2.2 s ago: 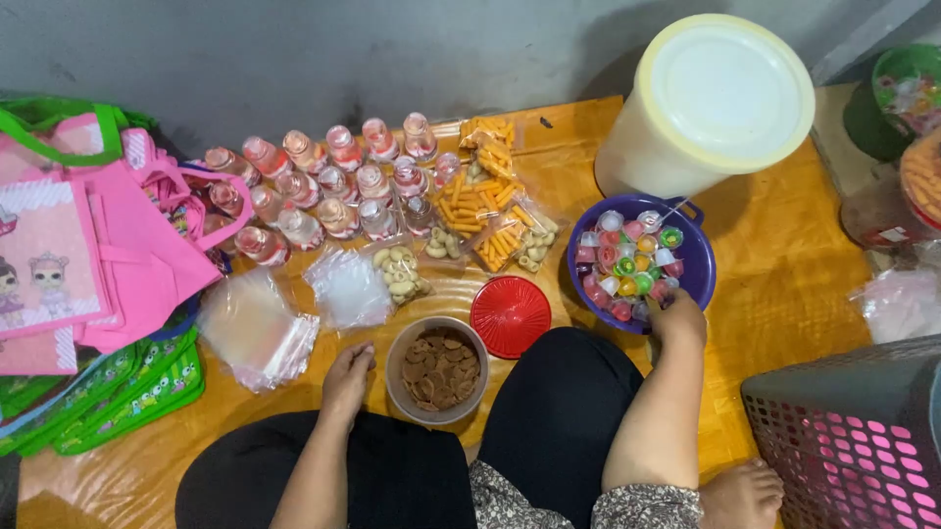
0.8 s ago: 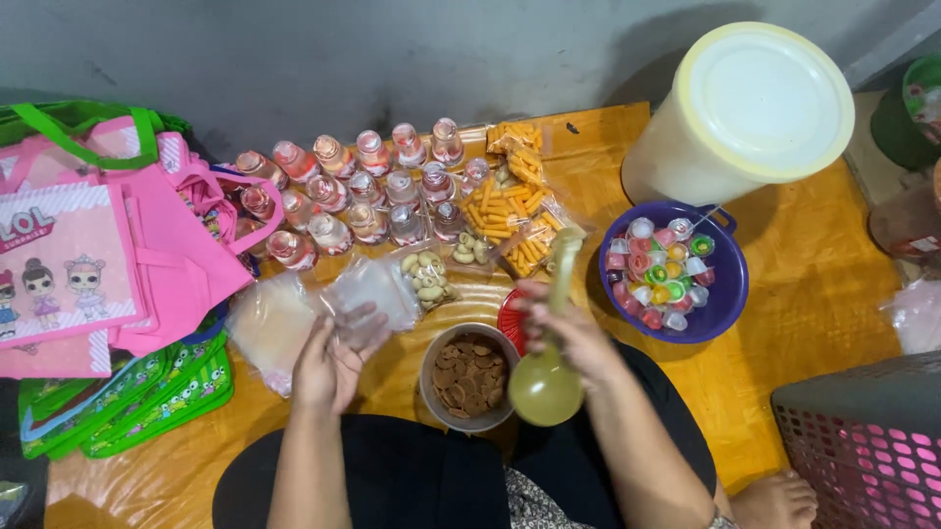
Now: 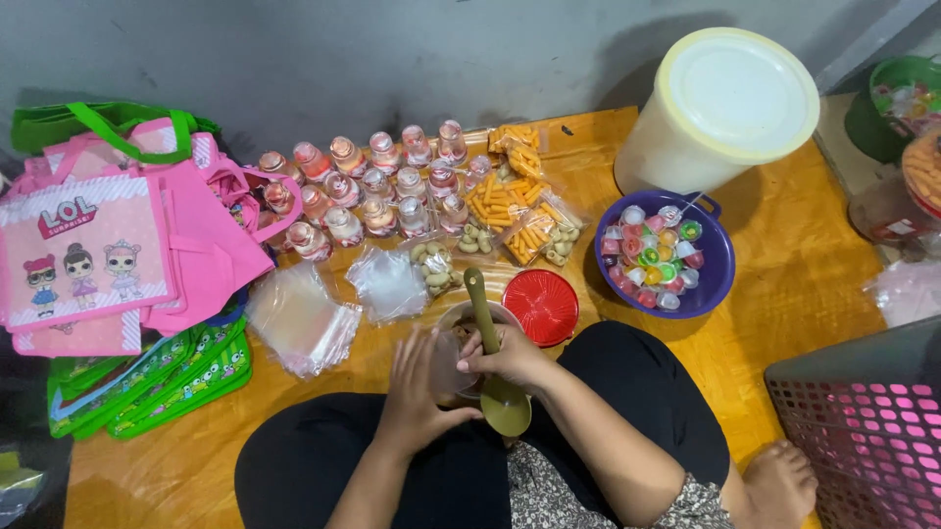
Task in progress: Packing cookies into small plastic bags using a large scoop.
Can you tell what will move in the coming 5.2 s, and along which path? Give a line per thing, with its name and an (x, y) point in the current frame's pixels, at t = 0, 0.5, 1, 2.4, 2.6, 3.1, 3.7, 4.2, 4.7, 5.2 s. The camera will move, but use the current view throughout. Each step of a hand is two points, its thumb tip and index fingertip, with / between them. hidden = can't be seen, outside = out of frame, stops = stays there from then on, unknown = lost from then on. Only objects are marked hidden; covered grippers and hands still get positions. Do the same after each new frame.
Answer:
olive green plastic scoop: (496, 367) (497, 369) (472, 344) (517, 357) (526, 317) (489, 346) (488, 352) (493, 346) stops
small clear plastic bag: (444, 364) (441, 363) (433, 370) (400, 403) (388, 375) (399, 376) (405, 373) (449, 397) (453, 400) (422, 376)
left hand: (482, 418)/(435, 332) (448, 375)/(446, 340) (438, 370)/(441, 375) (416, 381)/(421, 366) (398, 347)/(390, 325) (426, 357)/(409, 334) (432, 365)/(417, 340) (457, 416)/(466, 383) (459, 419)/(465, 391) (436, 398)/(428, 352)
right hand: (463, 367)/(468, 358) (466, 352)/(471, 346) (455, 374)/(462, 358) (506, 329)/(481, 328) (519, 315)/(513, 312) (481, 357)/(482, 351) (484, 359)/(483, 357) (484, 341)/(485, 344) (477, 350)/(481, 351) (487, 328)/(485, 329)

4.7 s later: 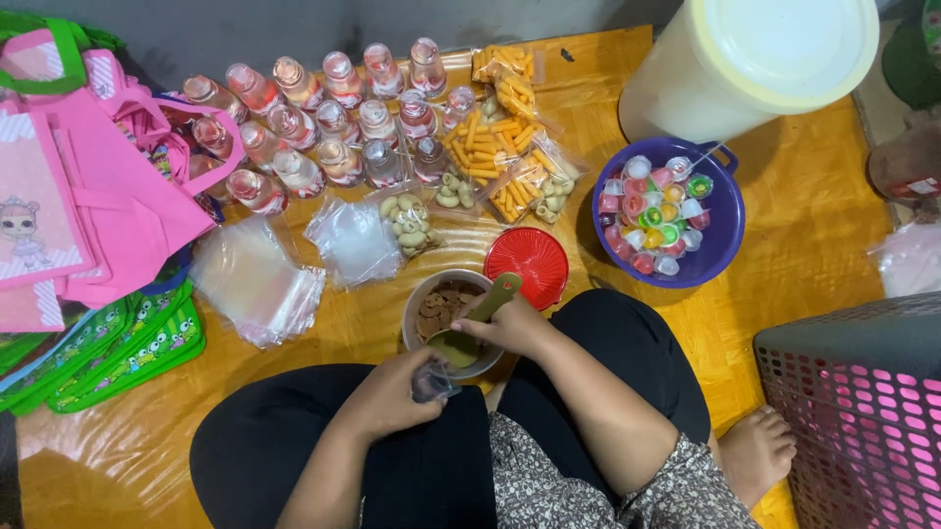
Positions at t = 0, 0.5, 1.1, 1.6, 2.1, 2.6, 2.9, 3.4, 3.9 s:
olive green plastic scoop: (470, 326) (470, 316) (474, 336) (477, 303) (469, 312) (473, 309) (474, 310) (497, 302) (470, 333)
small clear plastic bag: (431, 382) (397, 353) (398, 337) (394, 338) (393, 338) (399, 334) (392, 336) stops
left hand: (436, 406)/(444, 373) (412, 379)/(403, 327) (424, 355)/(396, 312) (416, 351)/(394, 313) (410, 360)/(392, 313) (409, 359)/(394, 305) (408, 354)/(389, 307) (406, 355)/(392, 311) (414, 343)/(390, 312)
right hand: (457, 327)/(462, 326) (470, 300)/(467, 300) (454, 339)/(450, 328) (471, 300)/(473, 296) (467, 304)/(466, 302) (468, 306)/(467, 298) (462, 302)/(460, 295) (493, 308)/(485, 300) (457, 348)/(453, 331)

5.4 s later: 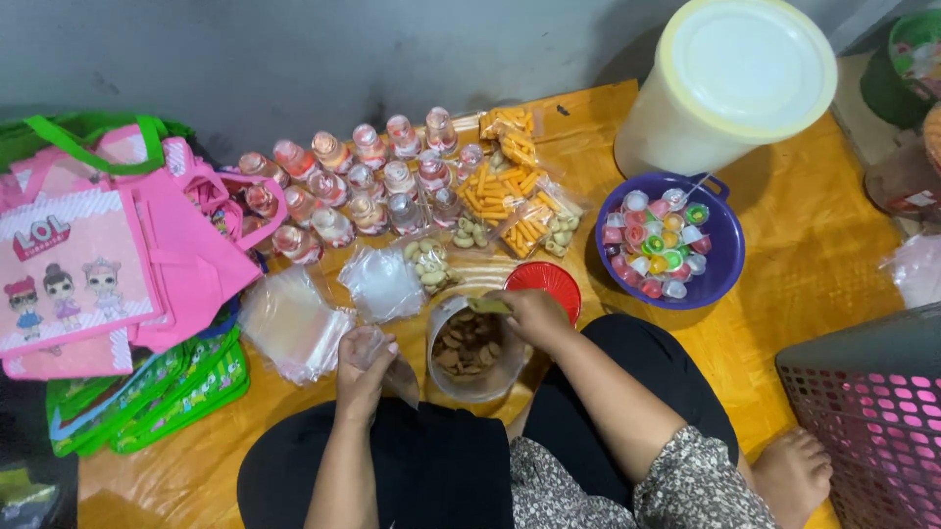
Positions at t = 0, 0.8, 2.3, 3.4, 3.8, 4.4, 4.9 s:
olive green plastic scoop: (493, 306) (545, 268) (513, 298) (471, 335) (472, 329) (480, 330) (497, 311)
small clear plastic bag: (387, 364) (395, 361) (412, 355) (398, 349) stops
left hand: (395, 347)/(369, 331) (416, 340)/(383, 326) (428, 369)/(407, 332) (423, 355)/(400, 328) (423, 358)/(401, 330) stops
right hand: (511, 320)/(494, 299) (545, 271)/(525, 262) (529, 278)/(526, 280) (465, 343)/(465, 338) (468, 340)/(467, 334) (487, 311)/(487, 311) (514, 285)/(509, 290)

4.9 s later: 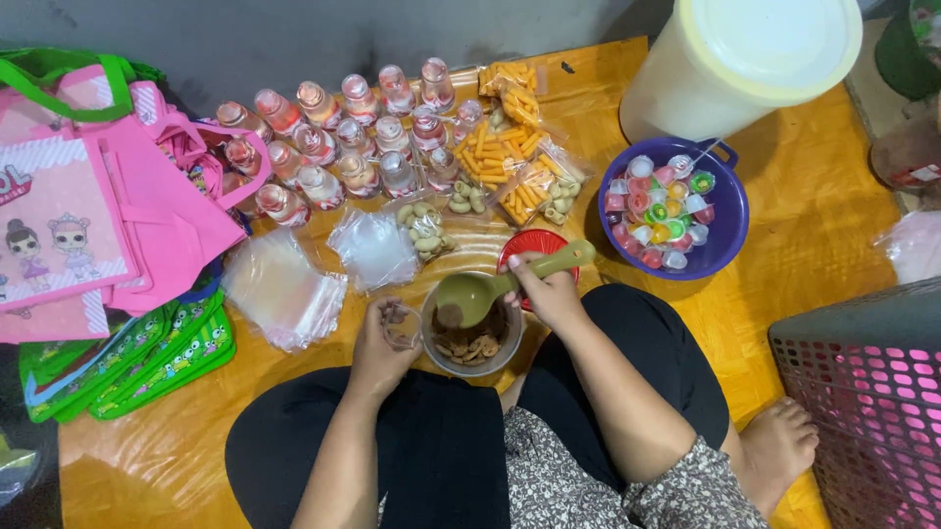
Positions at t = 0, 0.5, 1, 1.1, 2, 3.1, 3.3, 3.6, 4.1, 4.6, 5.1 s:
olive green plastic scoop: (497, 287) (492, 303) (566, 251) (557, 254) (524, 309) (470, 345) (473, 348) (495, 339) (476, 334) stops
round red lid: (538, 266) (538, 266) (538, 266) (526, 278) (466, 297) (474, 333) stops
small clear plastic bag: (398, 326) (405, 326) (365, 339) (361, 340) (350, 337) (335, 352) (333, 357) (336, 353) (358, 336) (408, 339) (403, 333)
left hand: (418, 339)/(398, 304) (428, 337)/(405, 301) (369, 334)/(348, 294) (358, 333)/(348, 291) (319, 329)/(348, 282) (290, 341)/(313, 294) (292, 341)/(315, 296) (293, 338)/(320, 295) (344, 329)/(373, 303) (386, 329)/(398, 320) (380, 329)/(384, 320)
right hand: (515, 260)/(509, 264) (490, 300)/(483, 298) (514, 267)/(504, 234) (521, 277)/(503, 244) (491, 320)/(474, 309) (451, 393)/(428, 383) (448, 391)/(426, 383) (460, 383)/(428, 346) (455, 376)/(427, 356) (438, 320)/(433, 317) (433, 324)/(430, 319)

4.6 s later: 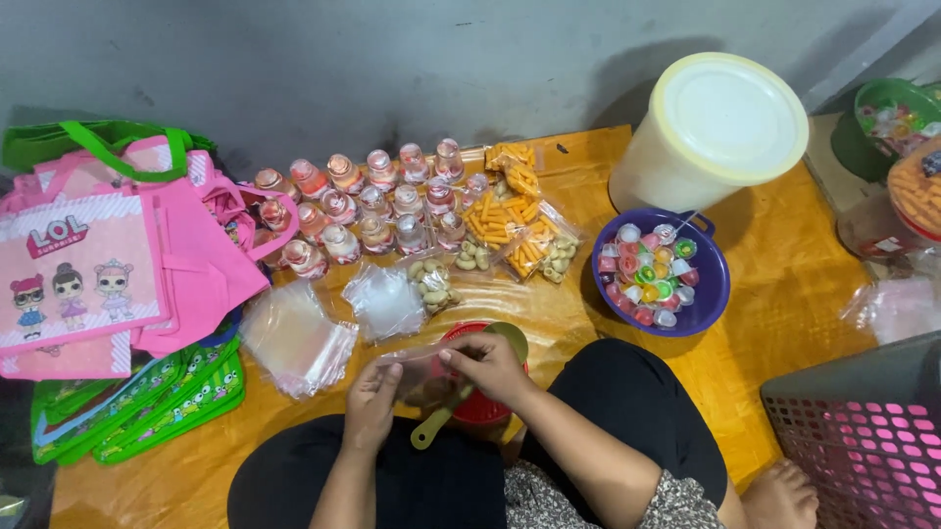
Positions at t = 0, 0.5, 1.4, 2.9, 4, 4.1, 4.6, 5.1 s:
olive green plastic scoop: (479, 372) (479, 372) (479, 372) (460, 384) (542, 319) (551, 312) (603, 295) (587, 314)
round red lid: (478, 372) (478, 372) (478, 372) (478, 372) (489, 375) (501, 367) (553, 257) (549, 296)
small clear plastic bag: (419, 373) (417, 369) (403, 370) (504, 204) stops
left hand: (396, 369)/(406, 361) (390, 368)/(394, 360) (396, 371)/(397, 365) (358, 343)/(359, 344) (397, 334)/(386, 312) (395, 336)/(389, 318) (386, 342)/(387, 341) (366, 328)/(354, 319)
right hand: (445, 358)/(441, 356) (441, 362)/(438, 357) (406, 372)/(408, 366) (451, 405)/(431, 362) (494, 350)/(481, 330) (507, 333)/(491, 319) (564, 309)/(555, 288) (540, 330)/(543, 320)

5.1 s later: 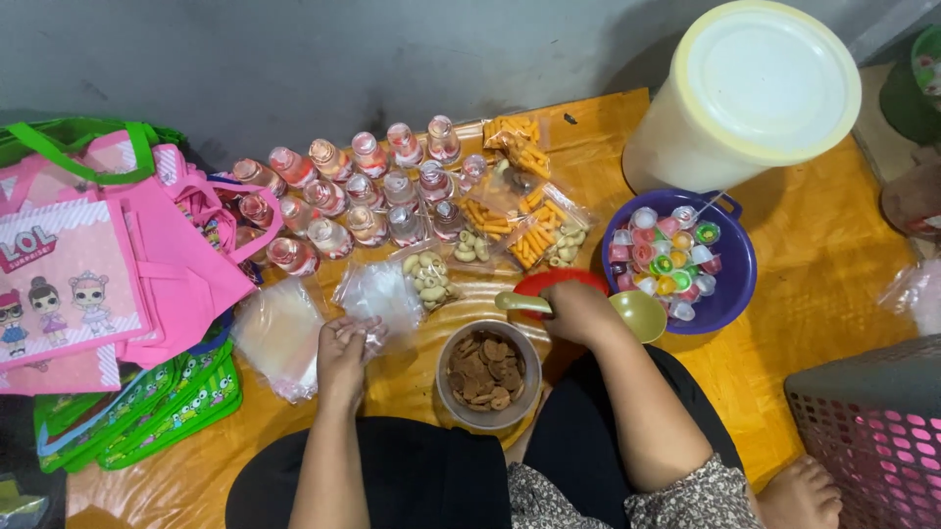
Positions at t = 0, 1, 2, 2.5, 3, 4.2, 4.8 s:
olive green plastic scoop: (600, 312) (529, 373) (514, 354) (495, 364) (524, 354) (493, 358) (486, 382)
round red lid: (559, 291) (575, 315) stops
small clear plastic bag: (368, 312) (444, 408) (387, 382) (397, 386) (398, 385) (442, 420) (438, 417)
left hand: (362, 330)/(350, 320) (442, 450)/(432, 375) (399, 381)/(400, 374) (413, 387)/(406, 384) (410, 386)/(402, 369) (461, 430)/(452, 412) (452, 429)/(455, 391)
right hand: (549, 327)/(552, 315) (500, 397)/(486, 381) (503, 363)/(515, 357) (486, 364)/(496, 355) (520, 320)/(526, 334) (524, 326)/(511, 340) (495, 401)/(488, 388)

